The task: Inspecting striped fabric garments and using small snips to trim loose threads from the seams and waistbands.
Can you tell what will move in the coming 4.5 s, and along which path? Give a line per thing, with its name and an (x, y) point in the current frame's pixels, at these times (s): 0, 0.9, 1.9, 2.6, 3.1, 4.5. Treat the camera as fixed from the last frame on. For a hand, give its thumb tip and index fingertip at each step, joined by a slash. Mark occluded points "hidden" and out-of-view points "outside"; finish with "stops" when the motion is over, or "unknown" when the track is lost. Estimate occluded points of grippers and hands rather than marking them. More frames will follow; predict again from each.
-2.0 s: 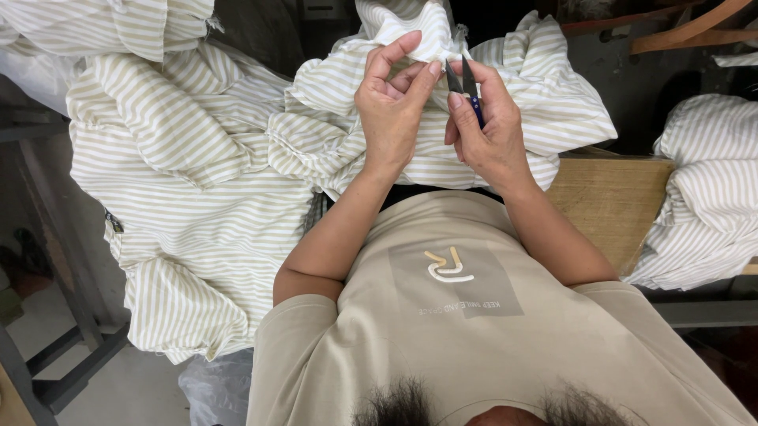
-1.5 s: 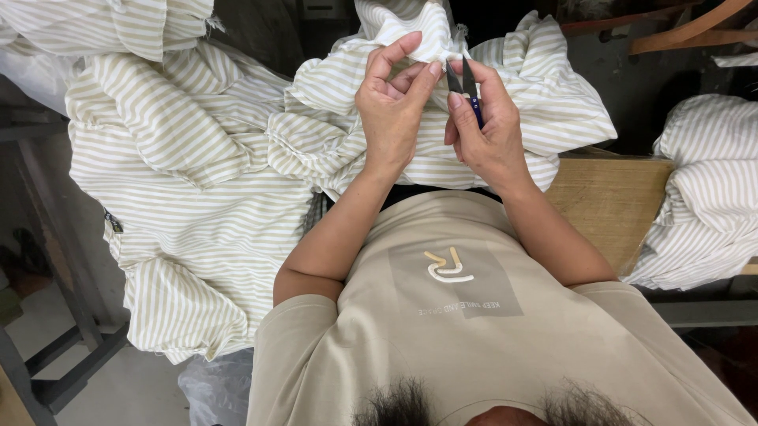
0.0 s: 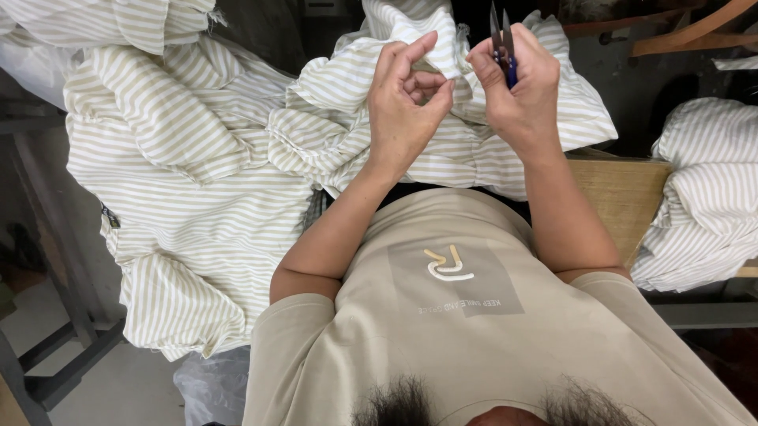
blue-handled thread snips: (505, 50) (485, 63) (586, 25) (543, 38) (510, 35) hidden
left hand: (450, 82)/(435, 35) (439, 79)/(437, 43) (423, 114)/(408, 39) (406, 58)/(409, 54) (413, 55)/(406, 74) (410, 92)/(409, 94)
right hand: (473, 49)/(473, 60) (466, 77)/(464, 82) (562, 27)/(558, 36) (489, 56)/(514, 25) (468, 51)/(471, 59) outside/(609, 25)

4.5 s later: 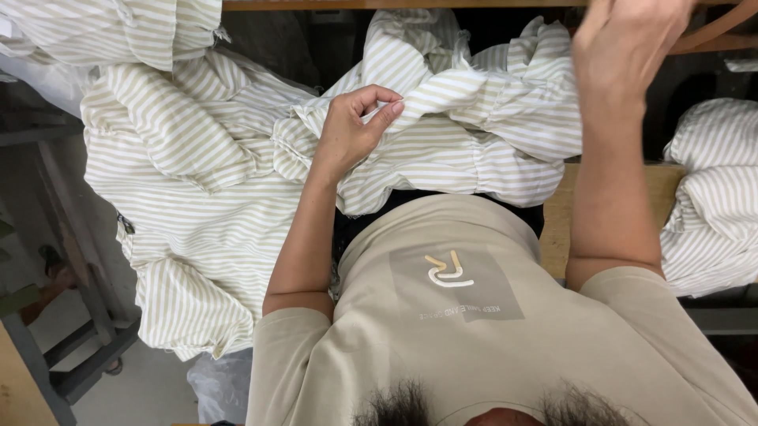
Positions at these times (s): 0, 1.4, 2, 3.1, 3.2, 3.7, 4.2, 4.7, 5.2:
beige and white striped garment: (443, 130) (447, 119) (452, 122) (447, 124) (449, 122) (441, 118) (434, 119) (429, 120) (424, 126)
left hand: (403, 103)/(403, 105) (426, 88)/(457, 78) (387, 37)/(379, 47) (408, 70)/(434, 71) (404, 67)/(434, 65) (378, 83)/(339, 105) (389, 96)/(357, 113) (376, 103)/(372, 110) (383, 85)/(377, 90)
right hand: outside/(601, 32) (467, 126)/(460, 137) (490, 123)/(479, 129) (471, 78)/(478, 65) (460, 76)/(477, 47) (468, 30)/(479, 42) (424, 35)/(425, 43) (415, 42)/(421, 51) (403, 49)/(396, 57)

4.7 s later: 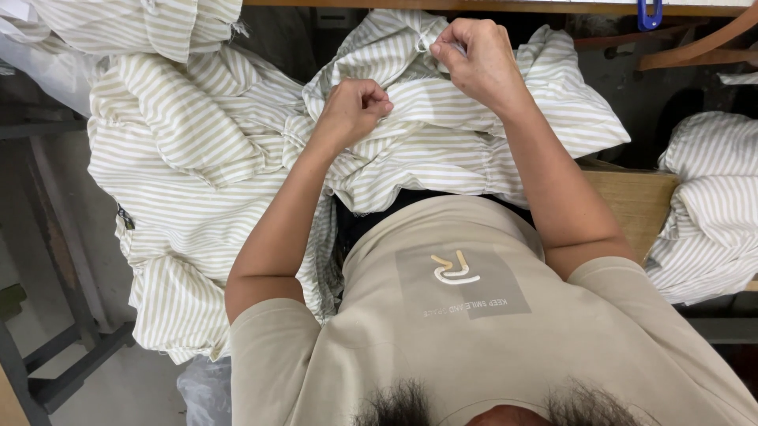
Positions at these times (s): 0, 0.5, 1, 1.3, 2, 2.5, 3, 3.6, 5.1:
beige and white striped garment: (443, 123) (441, 127) (441, 134) (454, 134) (455, 132) stops
left hand: (392, 105)/(387, 111) (403, 86)/(397, 91) (362, 70)/(367, 80) (367, 65)/(372, 76) (378, 78)/(400, 84) (385, 68)/(394, 78) (394, 80)/(402, 92) (387, 64)/(392, 74) (382, 56)/(393, 67)
right hand: (433, 46)/(439, 56) (424, 52)/(417, 59) (476, 88)/(482, 87) (509, 92)/(505, 87) (483, 82)/(503, 79) (549, 35)/(545, 46) (526, 43)/(509, 38) (536, 70)/(505, 84) (566, 46)/(565, 57)

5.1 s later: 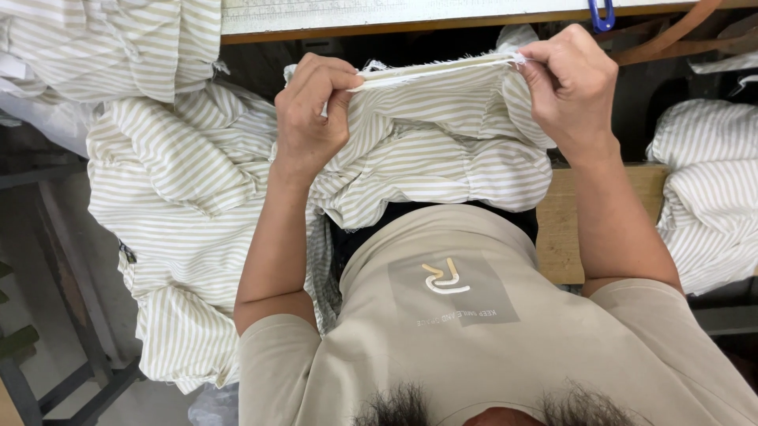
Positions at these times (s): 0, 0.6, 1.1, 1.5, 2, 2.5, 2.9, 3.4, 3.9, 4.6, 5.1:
beige and white striped garment: (431, 142) (427, 148) (434, 151) (434, 151) (444, 146) (443, 146) (438, 145) (423, 144) (414, 136) stops
left hand: (347, 77)/(357, 86) (363, 89)/(372, 96) (400, 113)/(403, 115) (405, 114)/(410, 121) (419, 106)/(432, 104) (417, 99)/(428, 81) (365, 108)/(370, 90) (375, 133)/(371, 131) (394, 167)/(379, 168) (350, 115)/(374, 107) (362, 100)/(372, 96)
right hand: (522, 52)/(522, 62) (537, 77)/(543, 83) (521, 115)/(529, 102) (426, 114)/(424, 100) (430, 108)/(433, 113) (426, 101)/(427, 107) (443, 87)/(444, 91) (442, 87)/(452, 98) (433, 114)/(434, 122) (430, 121)/(435, 132) (433, 119)/(442, 131)

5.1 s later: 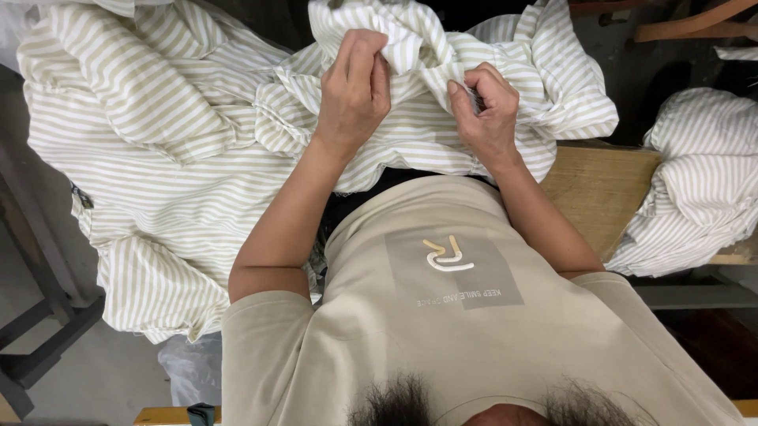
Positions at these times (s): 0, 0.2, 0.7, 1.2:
left hand: (376, 50)/(389, 47) (392, 65)/(386, 54) (380, 99)/(402, 84) (421, 87)/(409, 65)
right hand: (452, 82)/(460, 97) (452, 78)/(459, 91) (455, 62)/(456, 69) (440, 75)/(441, 80)

